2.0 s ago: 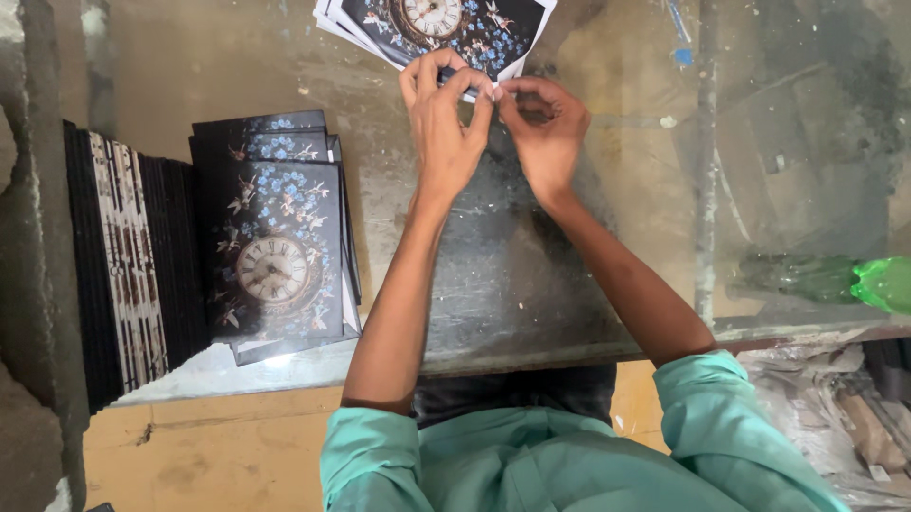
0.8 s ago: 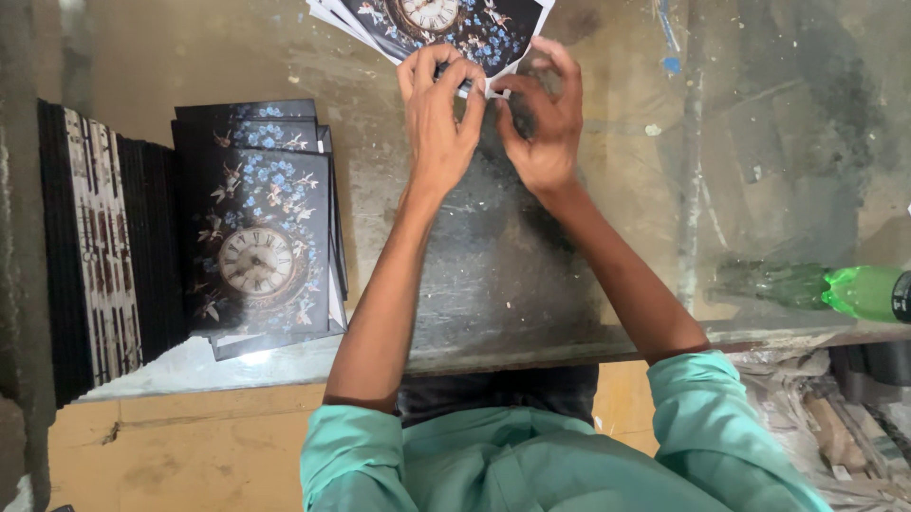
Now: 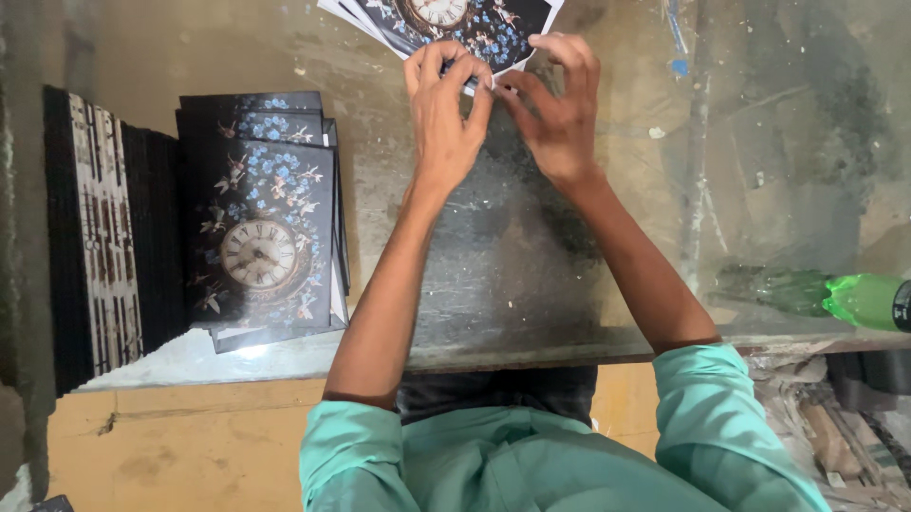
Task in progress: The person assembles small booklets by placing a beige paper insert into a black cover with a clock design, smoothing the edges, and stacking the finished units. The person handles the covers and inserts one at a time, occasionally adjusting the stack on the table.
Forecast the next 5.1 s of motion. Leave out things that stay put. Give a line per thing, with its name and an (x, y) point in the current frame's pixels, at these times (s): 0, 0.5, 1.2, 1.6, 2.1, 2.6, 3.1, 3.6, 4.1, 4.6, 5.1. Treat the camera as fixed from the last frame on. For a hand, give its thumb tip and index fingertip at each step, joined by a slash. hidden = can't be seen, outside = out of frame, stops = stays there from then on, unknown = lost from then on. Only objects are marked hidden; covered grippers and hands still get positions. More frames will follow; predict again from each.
black clock-print cover with beige board: (441, 14) (446, 8) (566, 209) (572, 406) (552, 306) (542, 294) (576, 283) (622, 342) (602, 362) (575, 284) (557, 279)
left hand: (486, 87)/(486, 80) (472, 72)/(471, 64) (508, 160)/(526, 165) (554, 411)/(617, 307) (520, 283)/(557, 251) (499, 283)/(525, 261) (581, 233)/(554, 198) (616, 346)/(658, 275) (606, 352)/(632, 296) (528, 260)/(557, 236) (503, 268)/(525, 252)
right hand: (504, 93)/(511, 79) (515, 111)/(516, 100) (558, 245)/(561, 167) (607, 372)/(596, 340) (611, 279)/(605, 252) (546, 308)/(567, 259) (548, 303)/(647, 235) (618, 336)/(634, 291) (619, 352)/(616, 330) (616, 271)/(618, 252) (553, 304)/(585, 248)

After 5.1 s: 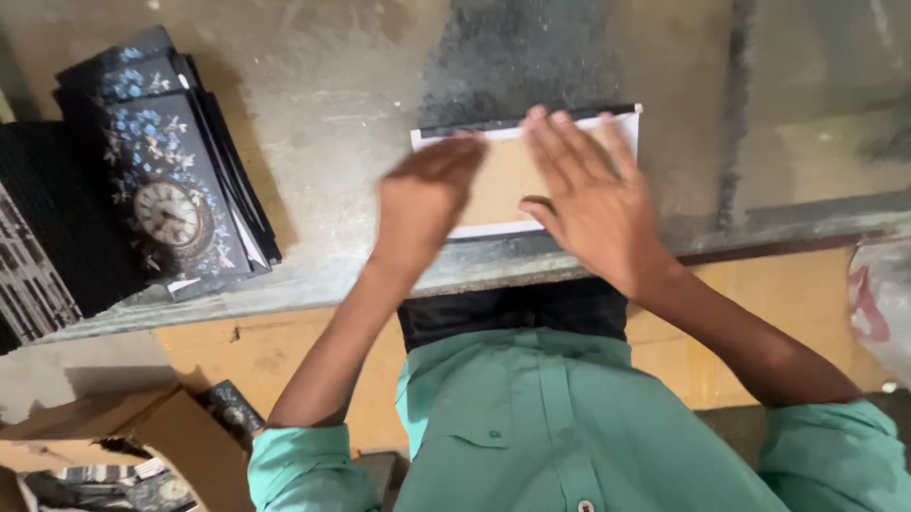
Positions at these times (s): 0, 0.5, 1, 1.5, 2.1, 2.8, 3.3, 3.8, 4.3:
black clock-print cover with beige board: (524, 174) (541, 157) (550, 184) (542, 203) (531, 208) (534, 215) (538, 220) (524, 216) (598, 210)
left hand: (453, 177)/(471, 152) (502, 155)/(477, 173) (508, 131)/(526, 112) (498, 107)/(518, 123) (492, 125)/(512, 109) (498, 147)/(494, 99) (563, 81)/(598, 23) (580, 83)/(551, 59) (545, 235)/(552, 210)
right hand: (533, 204)/(550, 124) (537, 200)/(698, 84) (650, 84)/(601, 93) (600, 128)/(583, 123) (592, 130)/(592, 111) (529, 209)/(525, 154) (531, 200)/(582, 135) (503, 270)/(615, 158) (639, 175)/(644, 141)

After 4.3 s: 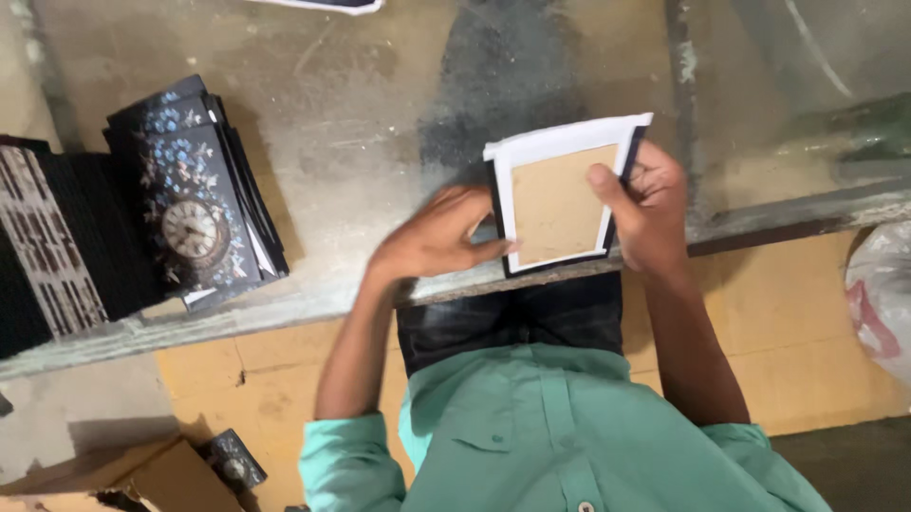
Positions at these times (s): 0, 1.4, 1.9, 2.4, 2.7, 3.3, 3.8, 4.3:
black clock-print cover with beige board: (564, 199) (510, 220) (511, 221) (510, 213) (170, 233) (166, 212) stops
black clock-print cover with beige board: hidden hidden hidden hidden hidden hidden outside (513, 245)
left hand: (516, 223)/(523, 203) (505, 197)/(506, 185) (544, 100)/(571, 48) (551, 130)/(525, 80) (211, 264)/(180, 225) (279, 163)/(216, 123) (295, 11)/(293, 10) (441, 182)/(426, 81)
right hand: (600, 168)/(603, 140) (511, 228)/(502, 159) (515, 214)/(552, 174) (505, 269)/(572, 151) (557, 213)/(662, 155) (535, 195)/(589, 134) (550, 204)/(617, 132) (600, 264)/(610, 224)

